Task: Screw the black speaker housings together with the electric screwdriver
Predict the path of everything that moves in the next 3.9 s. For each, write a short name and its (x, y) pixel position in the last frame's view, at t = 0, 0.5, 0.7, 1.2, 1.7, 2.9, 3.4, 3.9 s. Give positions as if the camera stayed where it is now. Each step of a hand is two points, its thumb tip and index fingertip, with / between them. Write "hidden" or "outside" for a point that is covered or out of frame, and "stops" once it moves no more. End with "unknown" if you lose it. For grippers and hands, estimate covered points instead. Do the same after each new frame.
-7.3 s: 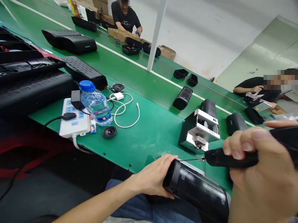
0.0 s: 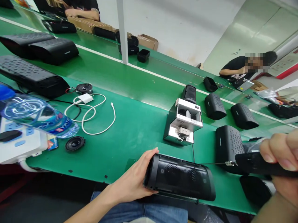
black electric screwdriver: hidden (275, 150) (275, 158) outside (271, 105) outside (286, 160) outside
black speaker housing: (180, 178) (174, 172) (175, 173) (178, 177) (180, 176) (177, 175) (174, 174) (172, 172)
left hand: (153, 192)/(159, 151) (151, 183)/(155, 148) unknown

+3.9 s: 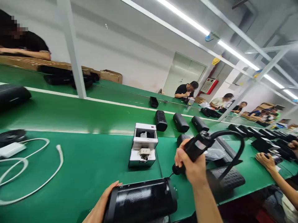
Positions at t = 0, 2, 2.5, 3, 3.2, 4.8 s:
black electric screwdriver: (193, 152) outside (134, 210) (189, 184) (177, 129) hidden
black speaker housing: (141, 201) hidden hidden (140, 204) (148, 204) (146, 202)
right hand: (182, 148)/(185, 148) outside/(98, 211) outside/(102, 212) (128, 192)/(144, 163) (159, 124)/(168, 125) unknown

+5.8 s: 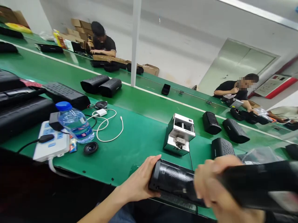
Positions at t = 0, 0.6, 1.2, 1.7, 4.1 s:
black electric screwdriver: (231, 150) (223, 116) (205, 107) (210, 110) (297, 142)
left hand: (154, 197)/(161, 157) (155, 198)/(161, 155) (156, 195)/(161, 154) (155, 194)/(161, 154) (153, 189)/(160, 157)

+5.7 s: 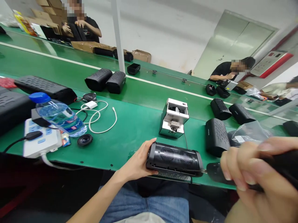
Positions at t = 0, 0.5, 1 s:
black electric screwdriver: (261, 172) (234, 169) (259, 158)
right hand: (233, 154)/(255, 150) (194, 168)/(208, 157) (225, 158)/(229, 148)

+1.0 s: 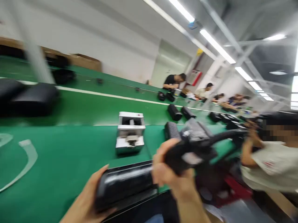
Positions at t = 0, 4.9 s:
black electric screwdriver: (179, 158) (168, 172)
black speaker housing: (130, 185) (121, 109)
right hand: (158, 169)/(163, 155) (166, 164)/(161, 167)

